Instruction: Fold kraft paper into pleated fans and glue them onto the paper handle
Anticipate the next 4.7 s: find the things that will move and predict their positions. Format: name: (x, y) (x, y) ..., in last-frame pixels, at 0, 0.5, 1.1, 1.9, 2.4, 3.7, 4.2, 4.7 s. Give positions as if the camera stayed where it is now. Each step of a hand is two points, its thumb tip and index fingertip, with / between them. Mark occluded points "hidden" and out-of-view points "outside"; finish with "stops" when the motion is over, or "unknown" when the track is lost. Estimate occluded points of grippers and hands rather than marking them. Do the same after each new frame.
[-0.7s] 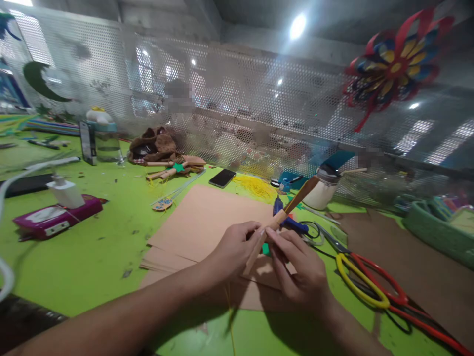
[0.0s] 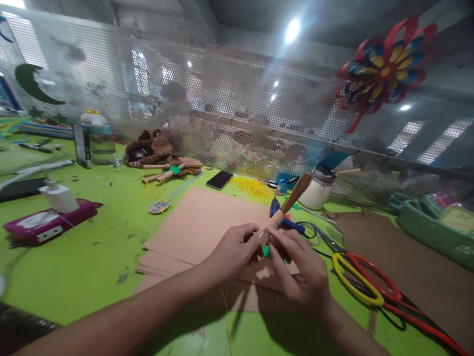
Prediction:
rolled paper handle with pleated fans: (274, 222) (275, 218) (285, 221) (281, 229) (283, 229) (278, 228) (277, 223) (273, 218)
left hand: (271, 235)/(270, 247) (266, 234)/(267, 247) (269, 240)/(267, 255) (273, 250)/(276, 246) (273, 243)/(273, 254) (266, 244)/(274, 255) (260, 235)/(271, 250) (267, 252)/(270, 241)
right hand: (275, 252)/(267, 231) (281, 247)/(273, 229) (276, 243)/(270, 233) (279, 238)/(275, 241) (277, 239)/(274, 244) (303, 230)/(297, 218) (304, 225)/(296, 217) (291, 229)/(288, 243)

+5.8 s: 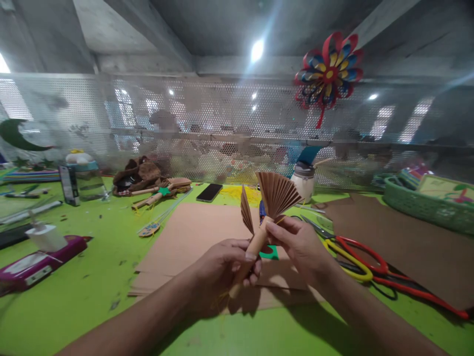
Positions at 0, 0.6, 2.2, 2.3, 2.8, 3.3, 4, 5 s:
rolled paper handle with pleated fans: (262, 231) (262, 232) hidden (237, 207) stops
blue hot glue gun: (263, 211) (263, 211) (267, 217) (268, 218) (296, 194) (285, 218) (288, 220) (289, 221)
right hand: (268, 225)/(264, 227) (267, 222)/(267, 226) (277, 227)/(271, 219) (278, 225)/(272, 218) (287, 200)/(288, 205) (281, 232)/(273, 234) (282, 236)/(279, 247) (282, 237)/(278, 245)

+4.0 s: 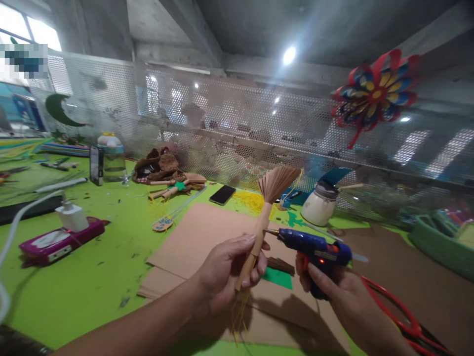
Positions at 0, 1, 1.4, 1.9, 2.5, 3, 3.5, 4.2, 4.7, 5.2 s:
rolled paper handle with pleated fans: (262, 222) (263, 222) (263, 222) (266, 224) (267, 226) (268, 226) (268, 227) (256, 215) (248, 210) (254, 215)
blue hot glue gun: (314, 248) (315, 249) (314, 253) (317, 248) (316, 247) (317, 249) (321, 248) (328, 240) (278, 227) (275, 239)
left hand: (255, 237)/(265, 249) (255, 238)/(266, 250) (254, 238)/(266, 249) (256, 240)/(267, 253) (257, 242)/(270, 255) (258, 243)/(270, 257) (257, 242)/(271, 258) (249, 230)/(259, 242) (245, 223)/(251, 229) (251, 228)/(257, 235)
right hand: (308, 267)/(300, 277) (307, 267)/(297, 272) (306, 270)/(299, 278) (308, 265)/(297, 266) (306, 264)/(294, 266) (305, 267)/(295, 269) (307, 267)/(296, 268) (314, 250)/(308, 252) (285, 229)/(281, 223) (292, 247)/(287, 243)

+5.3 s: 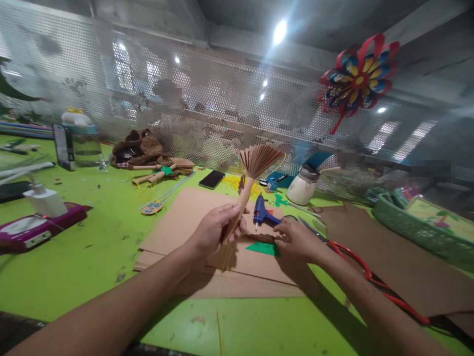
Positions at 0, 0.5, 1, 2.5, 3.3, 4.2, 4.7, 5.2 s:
rolled paper handle with pleated fans: (244, 196) (243, 196) (247, 203) (256, 206) (254, 205) (241, 203) (243, 200) (258, 210)
pleated kraft paper fan: (262, 238) (267, 223) (271, 207) (283, 216) (283, 217) (267, 244) (290, 219) (302, 215)
left hand: (241, 207)/(247, 214) (246, 214)/(248, 215) (261, 229)/(254, 225) (267, 238)/(265, 237) (263, 239)/(261, 237) (258, 232)/(254, 230) (257, 231)/(256, 224) (256, 231)/(254, 236)
right hand: (277, 236)/(274, 236) (273, 236)/(276, 242) (262, 224)/(263, 231) (267, 224)/(268, 234) (261, 234)/(257, 236) (259, 243)/(250, 232) (270, 230)/(266, 226) (278, 229)/(278, 220)

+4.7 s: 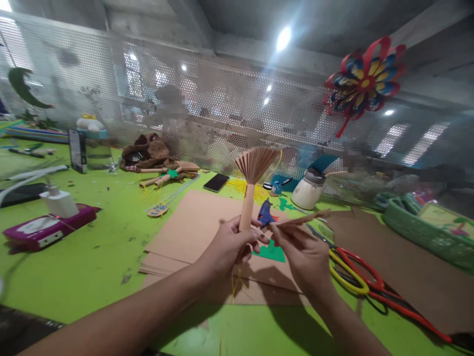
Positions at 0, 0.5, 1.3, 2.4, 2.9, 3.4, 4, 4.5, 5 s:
rolled paper handle with pleated fans: (248, 203) (263, 213) (272, 219) (272, 223) (274, 222) (275, 222) (276, 222) stops
pleated kraft paper fan: (296, 222) (309, 219) (316, 228) (319, 239) (326, 244) (322, 243) (321, 236) stops
left hand: (262, 235)/(261, 228) (261, 234)/(259, 239) (269, 235)/(269, 243) (269, 240)/(266, 241) (269, 241)/(268, 238) (270, 242)/(267, 238) (268, 244)/(267, 235) (271, 245)/(267, 240) (277, 246)/(273, 246)
right hand: (275, 234)/(271, 229) (283, 233)/(284, 224) (286, 237)/(283, 230) (286, 241)/(282, 234) (288, 242)/(285, 236) (286, 242)/(283, 236) (283, 245)/(282, 237) (285, 242)/(286, 244) (288, 244)/(287, 240)

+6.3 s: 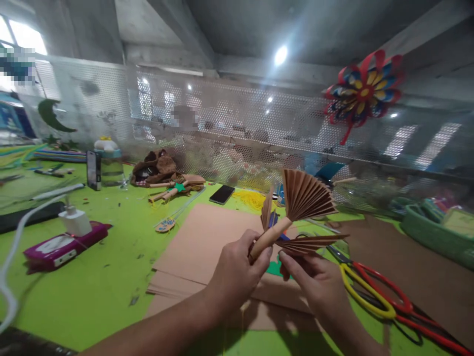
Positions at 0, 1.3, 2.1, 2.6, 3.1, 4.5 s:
rolled paper handle with pleated fans: (275, 232) (267, 224) (274, 229) (276, 231) stops
pleated kraft paper fan: (311, 243) (297, 235) (305, 240) (309, 246) (317, 252) (318, 253)
left hand: (267, 250)/(265, 250) (257, 241)/(253, 242) (260, 246)/(259, 246) (266, 252)/(268, 250) (267, 255)/(271, 254) (273, 258)/(272, 259)
right hand: (282, 258)/(278, 259) (288, 234)/(281, 232) (284, 240)/(279, 243) (279, 249)/(280, 244) (281, 250)/(280, 251) (280, 250)/(281, 249)

